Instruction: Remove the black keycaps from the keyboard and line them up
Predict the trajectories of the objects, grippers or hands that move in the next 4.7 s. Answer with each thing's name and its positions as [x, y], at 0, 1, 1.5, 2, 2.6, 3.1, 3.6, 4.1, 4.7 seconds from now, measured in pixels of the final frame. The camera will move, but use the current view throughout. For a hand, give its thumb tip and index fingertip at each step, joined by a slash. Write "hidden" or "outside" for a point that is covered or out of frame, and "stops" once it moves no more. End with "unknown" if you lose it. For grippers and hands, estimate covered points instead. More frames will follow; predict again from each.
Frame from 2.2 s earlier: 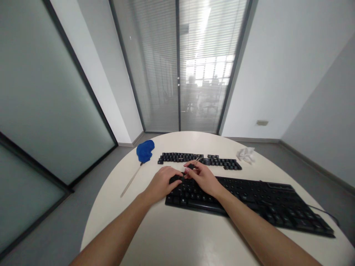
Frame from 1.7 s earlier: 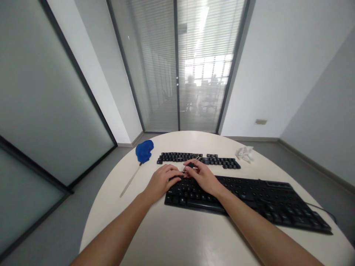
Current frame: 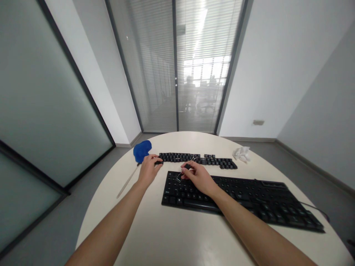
black wire keycap puller: [187, 167] [187, 168] [185, 174] [181, 179] [188, 172] [189, 170] stops
black keycap: hidden hidden hidden hidden [181, 183] [181, 176] [182, 175] [181, 176] [166, 161]
left hand: [161, 164]/[162, 161] [164, 163]/[166, 163] [172, 173]/[174, 174] [173, 175]/[175, 176] [180, 187]/[181, 184] [179, 186]/[181, 176] [181, 184]/[185, 180] [180, 184]/[185, 181] [168, 161]/[169, 158]
right hand: [181, 169]/[182, 169] [181, 169]/[180, 169] [181, 178]/[178, 178] [179, 183]/[179, 183] [182, 175]/[182, 175] [184, 172]/[182, 172] stops

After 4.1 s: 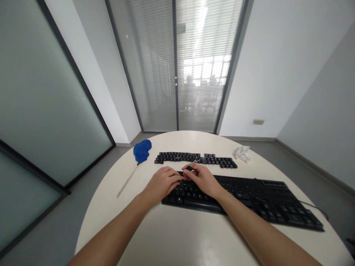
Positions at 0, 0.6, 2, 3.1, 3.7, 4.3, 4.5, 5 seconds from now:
black wire keycap puller: [190, 168] [190, 168] [189, 168] [186, 177] [191, 175] [196, 170] stops
black keycap: [181, 175] [166, 160] stops
black keycap: hidden hidden hidden hidden [187, 185] [189, 183] [189, 180] [190, 178]
left hand: [180, 183]/[185, 180] [168, 161]/[169, 157] [165, 164]/[168, 160] [179, 177]/[182, 176] [185, 192]/[187, 186] [188, 187]/[187, 179] [189, 184]/[189, 179] [191, 183]/[192, 179]
right hand: [183, 171]/[182, 171] [184, 169]/[183, 170] [184, 169]/[183, 171] [182, 181]/[184, 186] [187, 178]/[188, 187] [191, 172]/[190, 181] [192, 169]/[191, 178] [192, 169]/[192, 177]

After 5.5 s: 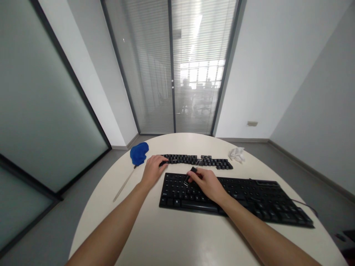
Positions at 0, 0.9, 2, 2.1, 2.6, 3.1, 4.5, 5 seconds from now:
black wire keycap puller: [193, 171] [193, 172] [192, 178] [192, 177] [193, 176] [194, 176] [196, 174] [197, 172]
left hand: [167, 164]/[168, 161] [165, 166]/[167, 163] [183, 187]/[186, 185] [183, 189]/[186, 186] [189, 194]/[190, 189] [189, 194]/[190, 189] [187, 191]/[188, 185] [188, 187]/[189, 182]
right hand: [188, 172]/[189, 181] [188, 172]/[189, 182] [187, 182]/[192, 190] [188, 181]/[191, 190] [189, 179]/[190, 187] [189, 179]/[192, 187] [191, 177]/[193, 187] [192, 174]/[192, 183]

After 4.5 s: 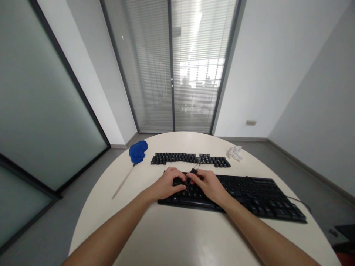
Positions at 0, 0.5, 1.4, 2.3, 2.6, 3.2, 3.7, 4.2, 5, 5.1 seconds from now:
black keycap: [187, 184] [188, 180] [166, 160] [168, 163] stops
left hand: [185, 188]/[186, 183] [186, 185]/[187, 180] [167, 162]/[169, 158] [167, 165]/[170, 162] [167, 165]/[170, 162] [167, 164]/[169, 162] [166, 163]/[169, 159] [185, 188]/[190, 177] [186, 189]/[191, 182] [187, 190]/[190, 182]
right hand: [189, 174]/[191, 184] [190, 172]/[189, 181] [189, 171]/[190, 180] [189, 172]/[190, 182] [189, 172]/[190, 182] [192, 173]/[194, 182] [191, 178]/[199, 188] [191, 181]/[199, 189] [192, 176]/[194, 184] [192, 175]/[194, 183]

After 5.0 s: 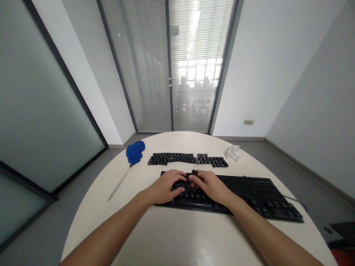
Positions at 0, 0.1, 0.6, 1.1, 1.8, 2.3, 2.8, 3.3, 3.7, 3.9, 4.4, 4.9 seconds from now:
black keycap: hidden hidden [189, 186] [186, 183] [187, 177] [179, 167] [170, 163] stops
left hand: [183, 190]/[188, 182] [184, 191]/[187, 183] [185, 190]/[187, 185] [185, 187]/[187, 184] [186, 186]/[189, 183] [177, 169]/[180, 166] [170, 163]/[172, 161] [168, 165]/[170, 162] [168, 164]/[170, 161] [172, 161]/[174, 159] [179, 169]/[184, 170] [184, 178]/[186, 177]
right hand: [189, 176]/[191, 185] [189, 176]/[191, 184] [188, 177]/[190, 185] [188, 178]/[189, 184] [189, 175]/[187, 175] [189, 174]/[188, 173] [188, 175]/[187, 176] [188, 176]/[188, 177] [188, 175]/[188, 178] [188, 175]/[187, 177] [190, 171]/[191, 176] [190, 173]/[192, 180]

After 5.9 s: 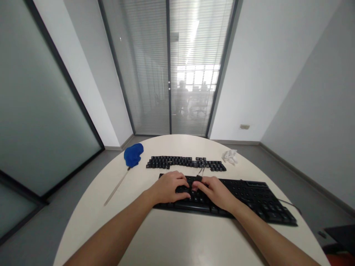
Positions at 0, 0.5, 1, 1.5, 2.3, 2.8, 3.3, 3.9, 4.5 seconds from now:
black keycap: [193, 191] [190, 185] [191, 182] [192, 182] [174, 163] [171, 166] stops
left hand: [190, 197]/[190, 189] [189, 191]/[187, 185] [189, 190]/[192, 188] [191, 191]/[192, 190] [175, 165]/[177, 163] [172, 168]/[174, 166] [174, 169]/[174, 167] [174, 167]/[174, 166] [186, 177]/[186, 178]
right hand: [194, 182]/[195, 191] [192, 179]/[193, 188] [192, 179]/[190, 183] [193, 181]/[188, 178] [192, 180]/[188, 179] [192, 180]/[189, 181] [192, 180]/[189, 182] [193, 179]/[190, 182] [198, 183]/[198, 189]

